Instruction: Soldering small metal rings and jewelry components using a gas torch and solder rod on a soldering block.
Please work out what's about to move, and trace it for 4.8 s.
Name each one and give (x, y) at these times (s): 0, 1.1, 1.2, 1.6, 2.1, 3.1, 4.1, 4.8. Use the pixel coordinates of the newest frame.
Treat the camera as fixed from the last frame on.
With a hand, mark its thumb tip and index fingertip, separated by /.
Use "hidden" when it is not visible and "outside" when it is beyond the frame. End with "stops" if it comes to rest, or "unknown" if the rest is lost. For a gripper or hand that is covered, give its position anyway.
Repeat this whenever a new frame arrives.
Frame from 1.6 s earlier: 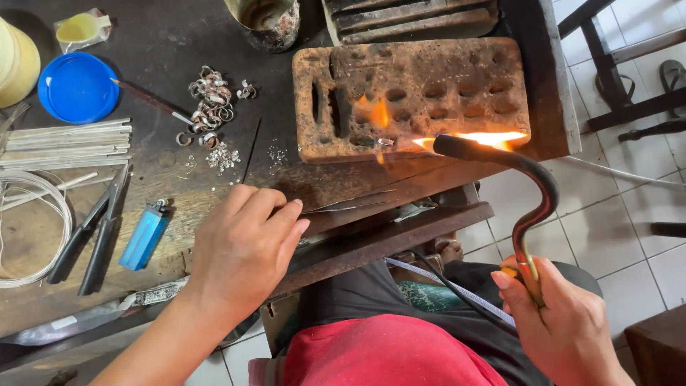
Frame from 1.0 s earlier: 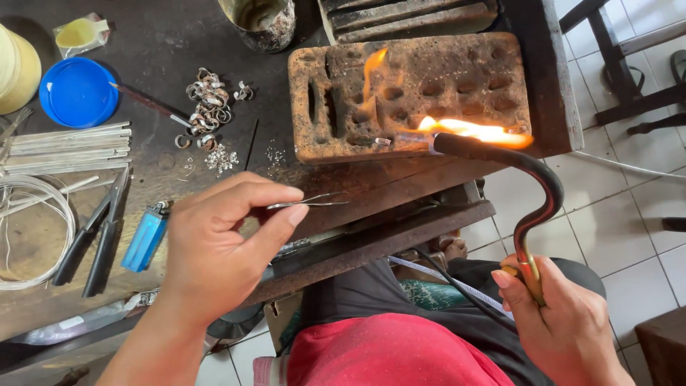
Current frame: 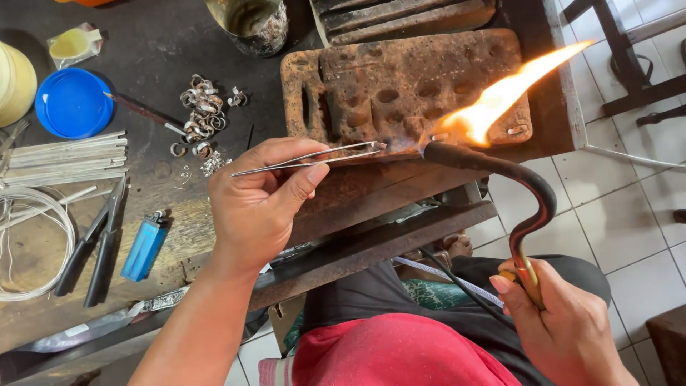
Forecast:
gas torch with curved neck: (548, 202) (571, 206) (572, 206) (570, 207) (568, 208) (557, 211) (559, 210) (576, 206)
metal tweezers: (309, 160) (311, 155) (311, 155) (310, 154) (309, 153) (311, 154) (309, 154) (293, 157)
left hand: (325, 168)/(320, 153) (325, 164)/(323, 149) (325, 163)/(323, 148) (325, 162)/(322, 148) (325, 162)/(322, 145) (325, 162)/(322, 145) (325, 163)/(322, 146) (310, 166)/(303, 145)

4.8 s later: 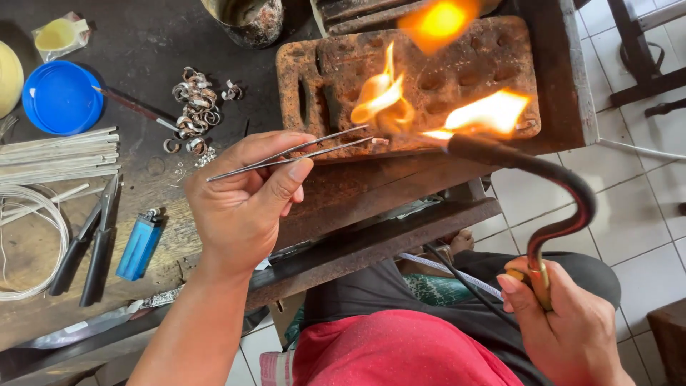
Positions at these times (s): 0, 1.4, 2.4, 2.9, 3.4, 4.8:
gas torch with curved neck: (585, 204) (592, 186) (605, 189) (565, 193) (573, 185) (593, 181)
metal tweezers: (289, 157) (281, 183) (277, 191) stops
thin solder rod: (245, 130) (245, 130) (207, 237) (278, 222) (358, 205) (370, 221)
small silver ring: (379, 142) (379, 142) (379, 142) (379, 142) (379, 142) (394, 171)
left hand: (307, 165)/(300, 143) (274, 203)/(284, 195) (200, 263)/(198, 259) (193, 181)/(188, 176) (347, 247)/(350, 235) (359, 259)/(363, 247)
right hand: (512, 282)/(517, 275) (520, 281)/(523, 279) (523, 277)/(527, 277) (511, 281)/(514, 273) (511, 274)/(515, 268) (519, 266)/(522, 261)

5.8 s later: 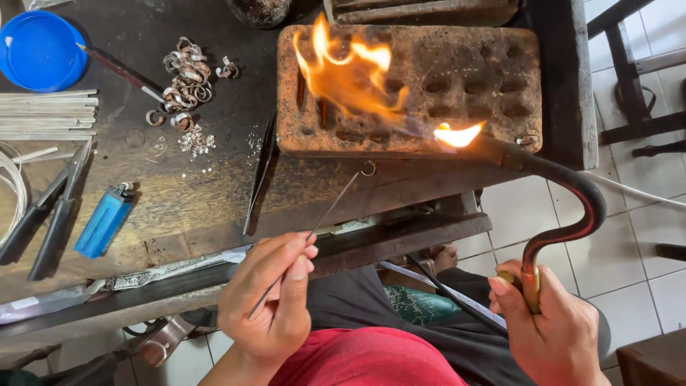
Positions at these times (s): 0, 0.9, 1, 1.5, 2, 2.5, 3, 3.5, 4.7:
gas torch with curved neck: (595, 204) (639, 226) (623, 228) (619, 225) (637, 237) (637, 232) (685, 225) (653, 213) (620, 221)
thin solder rod: (315, 229) (228, 191) (224, 189) (370, 204) (395, 204) (397, 203) (393, 205) (391, 212) (388, 215)
left hand: (297, 261)/(302, 244) (213, 211)/(231, 208) (214, 212)/(229, 207) (347, 247)/(353, 226) (381, 236)/(388, 220) (384, 234)/(391, 218) (380, 232)/(388, 218) (377, 236)/(386, 226) (375, 238)/(384, 228)
right hand: (502, 283)/(503, 286) (539, 302)/(546, 311) (537, 305)/(540, 311) (544, 304)/(547, 301) (553, 307)/(557, 295) (547, 303)/(545, 299) (559, 308)/(565, 302) (554, 314)/(551, 313) (534, 319)/(531, 322)

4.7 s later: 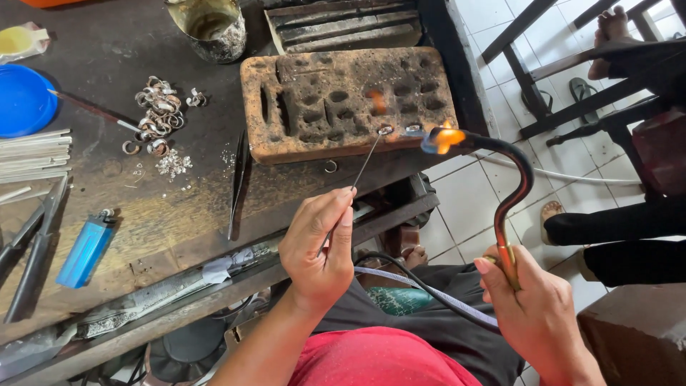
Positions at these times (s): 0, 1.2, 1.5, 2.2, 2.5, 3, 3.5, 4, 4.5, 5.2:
gas torch with curved neck: (526, 174) (537, 175) (537, 175) (545, 178) (545, 172) (532, 176) (542, 172) (534, 172) (536, 178) (531, 180)
right hand: (486, 265)/(485, 270) (487, 262)/(490, 264) (487, 263)/(490, 263) (497, 265)/(499, 268) (494, 262)/(497, 264) (489, 263)/(490, 266) (490, 260)/(492, 262) (486, 260)/(490, 267) (490, 262)/(495, 275) (486, 264)/(491, 271)

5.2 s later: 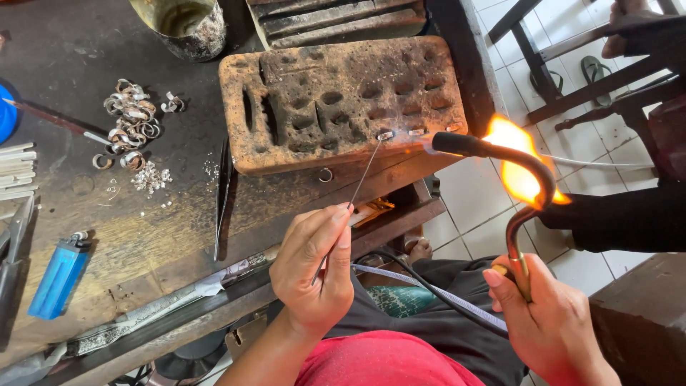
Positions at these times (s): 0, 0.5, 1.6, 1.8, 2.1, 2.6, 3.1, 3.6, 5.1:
gas torch with curved neck: (547, 184) (542, 183) (564, 180) (543, 185) (546, 183) (543, 183) (540, 184) stops

